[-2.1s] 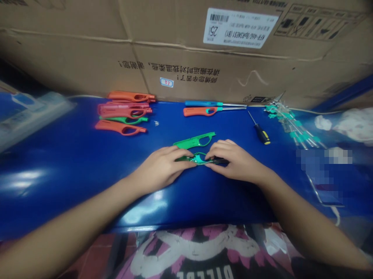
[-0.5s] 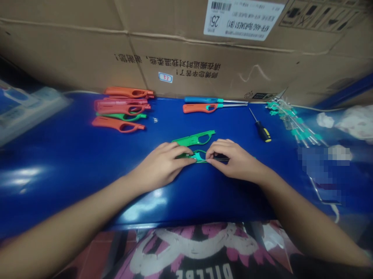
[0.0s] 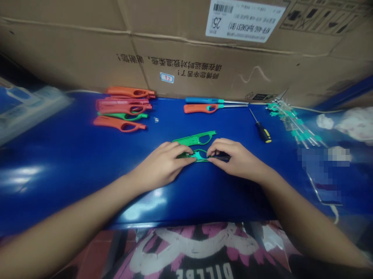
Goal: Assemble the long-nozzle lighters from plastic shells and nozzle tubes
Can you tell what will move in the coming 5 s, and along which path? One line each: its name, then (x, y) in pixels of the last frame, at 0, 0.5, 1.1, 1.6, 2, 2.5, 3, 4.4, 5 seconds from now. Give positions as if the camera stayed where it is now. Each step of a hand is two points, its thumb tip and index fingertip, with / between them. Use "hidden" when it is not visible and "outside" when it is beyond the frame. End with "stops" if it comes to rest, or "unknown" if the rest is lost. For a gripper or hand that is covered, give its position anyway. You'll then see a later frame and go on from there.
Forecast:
green plastic shell half: (195, 139) (198, 142) (200, 147) (195, 152) (194, 154) (193, 155) (193, 155) (192, 153) (207, 137)
left hand: (186, 163)/(197, 161) (187, 163)/(199, 160) (185, 154)/(197, 143) (185, 161)/(190, 148) (184, 163)/(187, 154) (180, 162)/(182, 154) (182, 163)/(183, 155) (185, 161)/(190, 152) (183, 160)/(189, 138)
right hand: (211, 158)/(208, 158) (216, 147)/(216, 145) (214, 141)/(216, 142) (206, 158)/(202, 147) (205, 161)/(201, 150) (202, 161)/(198, 149) (203, 160)/(198, 148) (206, 158)/(207, 155) (222, 136)/(222, 138)

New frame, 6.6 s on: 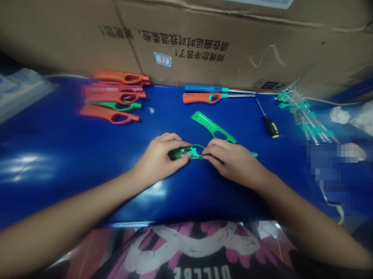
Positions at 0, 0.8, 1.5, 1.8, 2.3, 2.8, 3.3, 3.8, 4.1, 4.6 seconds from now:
left hand: (191, 155)/(193, 147) (190, 156)/(193, 149) (182, 151)/(187, 150) (181, 153)/(186, 150) (180, 153)/(189, 152) (183, 154)/(192, 152) (186, 160)/(198, 154) (187, 165)/(202, 159) stops
right hand: (206, 156)/(203, 156) (201, 159)/(202, 158) (209, 157)/(208, 156) (207, 156)/(209, 155) (203, 155)/(208, 157) (204, 155)/(207, 157) (213, 156)/(211, 157) (214, 157)/(212, 157) (210, 158)/(211, 157) (213, 160)/(210, 159)

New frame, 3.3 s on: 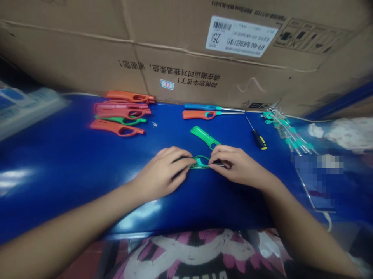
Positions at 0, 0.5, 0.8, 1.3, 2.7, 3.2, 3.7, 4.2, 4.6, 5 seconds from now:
left hand: (187, 170)/(197, 164) (187, 174)/(201, 169) (187, 175)/(200, 169) (189, 175)/(198, 168) stops
right hand: (211, 165)/(208, 167) (211, 166)/(210, 167) (208, 168)/(209, 167) (211, 169)/(208, 169) (214, 173)/(208, 167) (214, 173)/(207, 168) (213, 174)/(207, 169) stops

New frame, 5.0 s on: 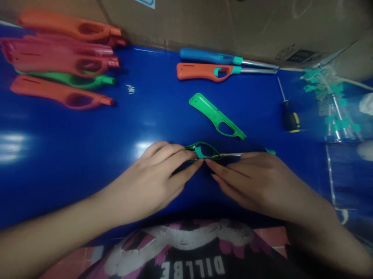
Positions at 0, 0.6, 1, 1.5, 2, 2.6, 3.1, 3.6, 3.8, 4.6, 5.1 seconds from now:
green lighter body with metal nozzle: (199, 152) (201, 152) (201, 152) (201, 152) (202, 153) (201, 153) (200, 159) (199, 163) (198, 159) stops
green plastic shell half: (215, 115) (215, 115) (215, 115) (215, 115) (215, 115) (216, 116) (219, 109) (193, 149) stops
left hand: (187, 175)/(202, 164) (188, 176)/(204, 163) (190, 176)/(204, 163) (188, 177)/(204, 164) (187, 177)/(205, 164) (179, 172)/(195, 159) (177, 167)/(194, 146) (177, 168)/(187, 148) (174, 164)/(184, 147) (173, 166)/(176, 150) (179, 170)/(180, 157)
right hand: (218, 177)/(206, 163) (219, 171)/(208, 162) (218, 172)/(208, 163) (218, 171)/(210, 164) (221, 172)/(213, 167) (234, 141)/(225, 135) (243, 126)/(242, 128) (215, 156)/(208, 133) (207, 163)/(201, 142) (204, 163)/(199, 142) (211, 163)/(207, 155)

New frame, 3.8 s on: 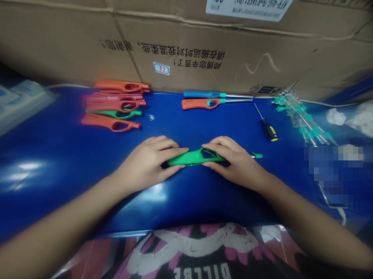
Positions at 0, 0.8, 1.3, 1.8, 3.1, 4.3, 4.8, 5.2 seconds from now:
green lighter body with metal nozzle: (199, 160) (198, 163) (199, 161) (201, 157) (198, 159) (195, 160) (198, 159) (203, 149)
green plastic shell half: (195, 157) (193, 159) (195, 159) (196, 154) (194, 156) (188, 158) (193, 157) (196, 147)
left hand: (182, 164)/(189, 152) (181, 167)/(183, 156) (186, 167)/(186, 161) (183, 163)/(182, 158) (182, 164)/(189, 157) (187, 167)/(176, 173) (185, 165)/(190, 158) (180, 154)/(185, 141)
right hand: (206, 164)/(201, 148) (204, 165)/(200, 151) (209, 163)/(206, 158) (212, 157)/(213, 153) (209, 161)/(203, 153) (216, 158)/(210, 155) (212, 158)/(208, 156) (220, 149)/(220, 147)

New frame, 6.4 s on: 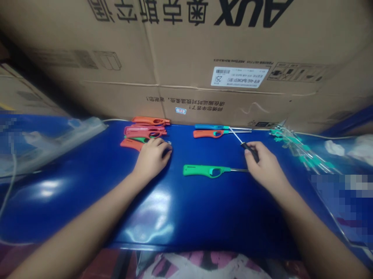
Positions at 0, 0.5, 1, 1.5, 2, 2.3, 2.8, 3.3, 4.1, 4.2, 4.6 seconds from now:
black and yellow screwdriver: (247, 146) (210, 168) (201, 167) (216, 155) (221, 151) (217, 157) (226, 153) (226, 158) (226, 158) (225, 158) (225, 155)
small silver screw: hidden hidden hidden hidden (187, 151) (181, 157) (188, 159) (191, 162) (192, 166) (193, 167) (194, 170)
left hand: (170, 150)/(171, 150) (172, 152)/(174, 152) (173, 153)/(177, 152) (188, 167)/(191, 152) (187, 159)/(187, 157) (182, 152)/(187, 161) (188, 160)/(186, 161) (190, 166)/(190, 166) (193, 168)/(193, 170) (194, 170)/(194, 172) (194, 174)/(195, 174)
right hand: (246, 151)/(244, 147) (215, 173)/(209, 167) (207, 170)/(202, 166) (224, 155)/(226, 148) (231, 151)/(233, 149) (227, 155)/(228, 152) (237, 152)/(237, 149) (235, 155)/(238, 153) (234, 155)/(237, 148) (232, 157)/(240, 142) (233, 155)/(242, 139)

